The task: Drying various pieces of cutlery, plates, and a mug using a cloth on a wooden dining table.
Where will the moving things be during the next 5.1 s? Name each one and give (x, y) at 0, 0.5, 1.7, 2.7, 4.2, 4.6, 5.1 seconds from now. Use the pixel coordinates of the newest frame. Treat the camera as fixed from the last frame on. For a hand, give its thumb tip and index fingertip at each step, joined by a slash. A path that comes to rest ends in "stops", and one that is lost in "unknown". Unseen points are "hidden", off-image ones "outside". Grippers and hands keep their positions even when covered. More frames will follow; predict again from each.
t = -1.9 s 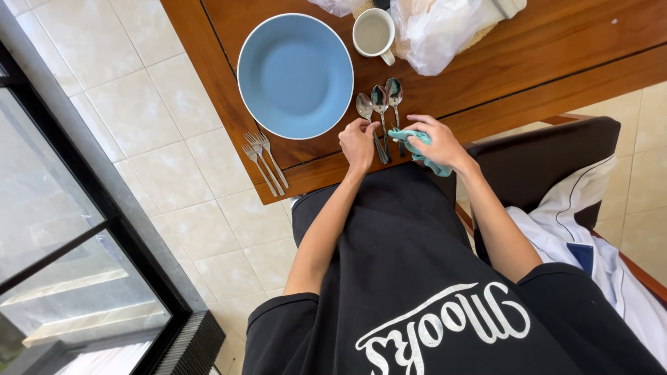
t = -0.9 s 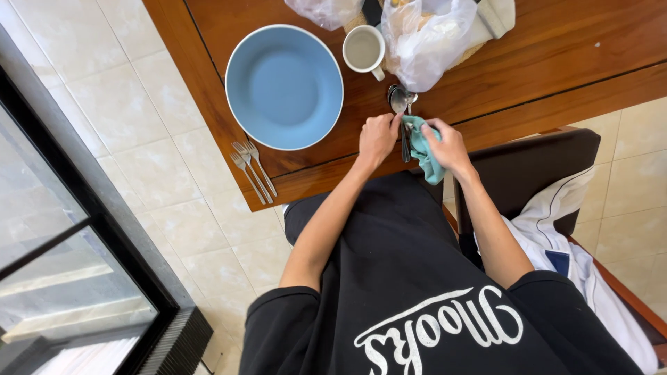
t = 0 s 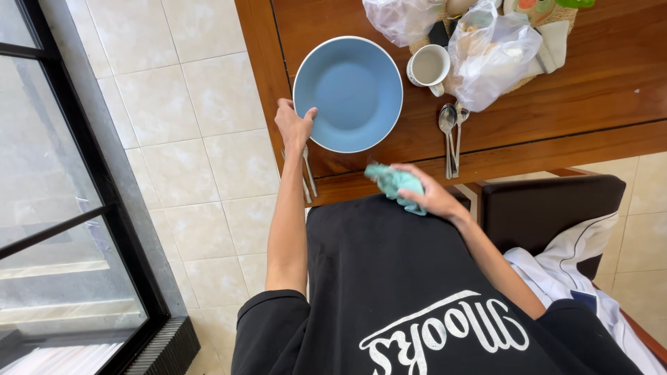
teal cloth: (397, 186) (374, 160) (243, 161) (247, 191) (230, 170) (256, 171) (215, 162)
blue plate with white rim: (348, 95) (350, 102) (288, 157) (267, 160) (287, 155) (275, 150) (284, 152)
left hand: (313, 109)/(291, 106) (297, 110)/(300, 103) (220, 195)/(241, 176) (197, 195)/(222, 174) (208, 177)/(236, 161) (199, 174)/(231, 156) (207, 178)/(233, 159)
right hand: (399, 194)/(392, 171) (384, 148)/(379, 137) (255, 191)/(222, 175) (253, 213)/(231, 196) (241, 198)/(209, 178) (263, 198)/(241, 172) (223, 193)/(196, 168)

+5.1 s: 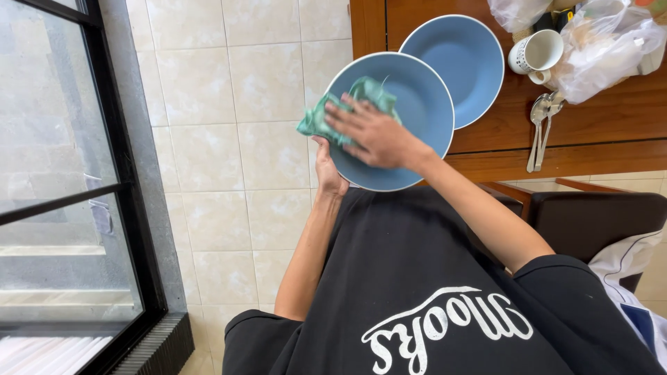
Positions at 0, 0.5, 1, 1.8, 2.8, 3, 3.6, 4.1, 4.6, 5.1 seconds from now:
teal cloth: (346, 111) (385, 99) (436, 73) (507, 37) (543, 47) (475, 99) (438, 64) (465, 83) (403, 123) (410, 145)
blue plate with white rim: (387, 122) (359, 123) (449, 116) (487, 125) (474, 110) (469, 110) (448, 118) (415, 106) (405, 103) (390, 103)
left hand: (315, 135)/(340, 120) (292, 147)/(320, 129) (417, 153)/(426, 120) (501, 194)/(521, 138) (401, 120)/(435, 120) (396, 115)/(429, 113) (375, 121)/(407, 118) (345, 120)/(380, 116) (332, 120)/(365, 113) (316, 119)/(348, 106)
right hand: (343, 148)/(325, 116) (376, 128)/(372, 95) (449, 115)/(442, 102) (580, 84)/(557, 60) (556, 67)/(542, 41) (446, 128)/(453, 90) (417, 88)/(412, 63) (458, 98)/(466, 81) (385, 161)/(369, 140) (397, 170)/(386, 155)

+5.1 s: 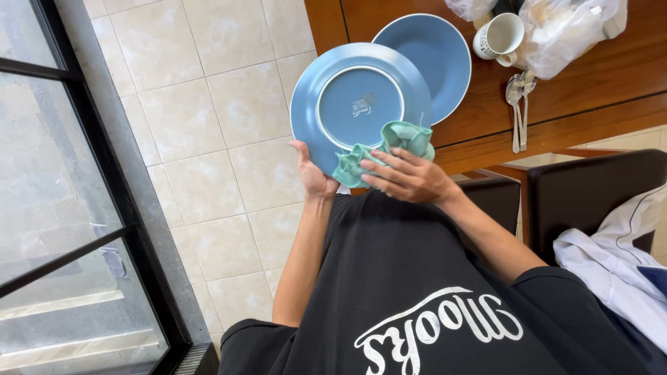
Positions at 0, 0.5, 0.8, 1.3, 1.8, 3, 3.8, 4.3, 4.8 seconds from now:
teal cloth: (386, 152) (377, 69) (368, 82) (376, 88) (372, 138) (348, 111) (306, 113) (308, 76) (339, 36)
blue plate with white rim: (361, 112) (381, 132) (379, 134) (375, 132) (363, 126) (384, 124) (309, 87) (300, 48) outside
left hand: (293, 141)/(322, 123) (308, 149)/(342, 138) (307, 157)/(337, 141) (308, 151)/(341, 139) (295, 151)/(326, 134) (318, 134)/(341, 122) (235, 66)/(271, 68) (256, 68)/(272, 46) outside
right hand: (378, 178)/(363, 166) (366, 94)/(354, 71) (356, 120)/(341, 95) (368, 113)/(355, 86) (374, 164)/(355, 146) (359, 136)/(345, 118) (315, 141)/(304, 119) (338, 80)/(323, 55) outside

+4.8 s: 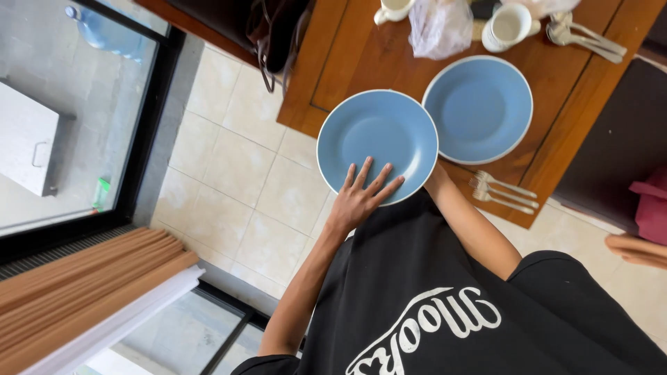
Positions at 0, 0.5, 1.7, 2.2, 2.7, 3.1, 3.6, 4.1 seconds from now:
teal cloth: (423, 166) (406, 126) (379, 135) (400, 117) (428, 54) (355, 30) (311, 5) (307, 58)
blue plate with white rim: (377, 147) (361, 106) (353, 71) (351, 61) stops
small cream mug: (396, 5) (396, 5) (396, 5) (404, 5) (387, 51) (356, 75) (332, 78) (308, 34)
left hand: (379, 194)/(401, 178) (341, 137)/(361, 127) (311, 86)/(336, 90) (409, 12)/outside (394, 18)/(394, 12) (335, 57)/(362, 54) (307, 49)/(332, 48) (282, 13)/outside
right hand: (434, 120)/(399, 120) (401, 99)/(400, 103) (397, 131)/(394, 129) (424, 120)/(412, 106) (435, 58)/(441, 50) (347, 63)/(338, 41) outside/(326, 8) (322, 18)/(311, 25)

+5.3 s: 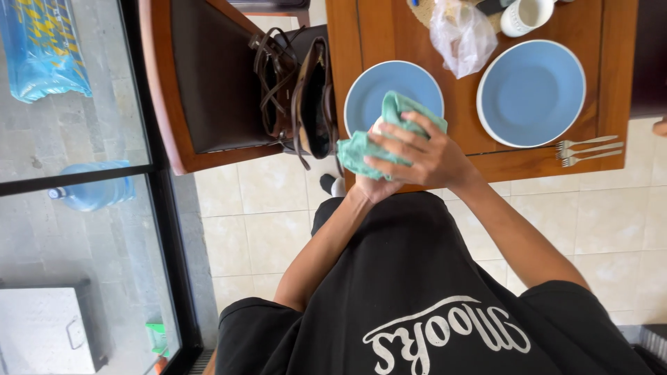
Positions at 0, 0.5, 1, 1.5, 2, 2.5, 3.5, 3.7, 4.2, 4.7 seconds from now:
teal cloth: (384, 138) (457, 105) (491, 132) (503, 102) (490, 135) (478, 139) (412, 149) (424, 157) (440, 100) (367, 125)
small cream mug: (384, 138) (426, 136) (445, 128) (474, 142) (432, 133) (432, 138) (398, 136) (390, 131) (376, 134) (374, 144)
left hand: (375, 129)/(401, 129) (423, 130)/(452, 113) (446, 132)/(484, 112) (511, 153)/(475, 125) (429, 136)/(456, 119) (437, 136)/(451, 127) (387, 131)/(406, 129) (384, 125)/(397, 122) (390, 143)/(383, 109) (397, 154)/(380, 127)
right hand: (379, 164)/(365, 159) (464, 127)/(459, 108) (493, 155)/(492, 138) (527, 102)/(505, 104) (497, 152)/(500, 137) (479, 144)/(472, 140) (411, 154)/(406, 137) (420, 134)/(405, 128) (484, 95)/(461, 77) (381, 136)/(369, 120)

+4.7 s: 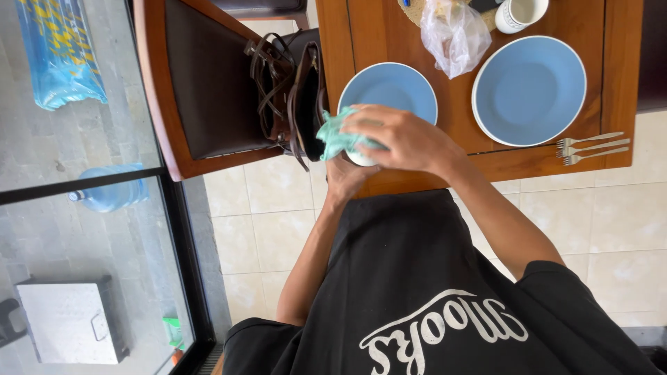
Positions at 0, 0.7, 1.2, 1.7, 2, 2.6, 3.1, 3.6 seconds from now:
teal cloth: (342, 133) (449, 128) (504, 120) (513, 115) (462, 147) (453, 150) (477, 146) (520, 156)
small cream mug: (362, 148) (445, 150) (457, 138) (476, 141) (459, 139) (456, 164) (469, 166) (459, 157)
left hand: (378, 159)/(362, 133) (454, 149)/(430, 134) (480, 144)/(437, 124) (485, 145)/(467, 125) (442, 150)/(460, 138) (458, 163)/(448, 150) (482, 182)/(451, 153) (470, 169)/(455, 141)
right hand: (356, 145)/(344, 129) (453, 117)/(441, 125) (497, 135)/(499, 116) (519, 121)/(522, 101) (475, 157)/(466, 153) (456, 158)/(452, 145) (477, 143)/(478, 148) (529, 143)/(518, 148)

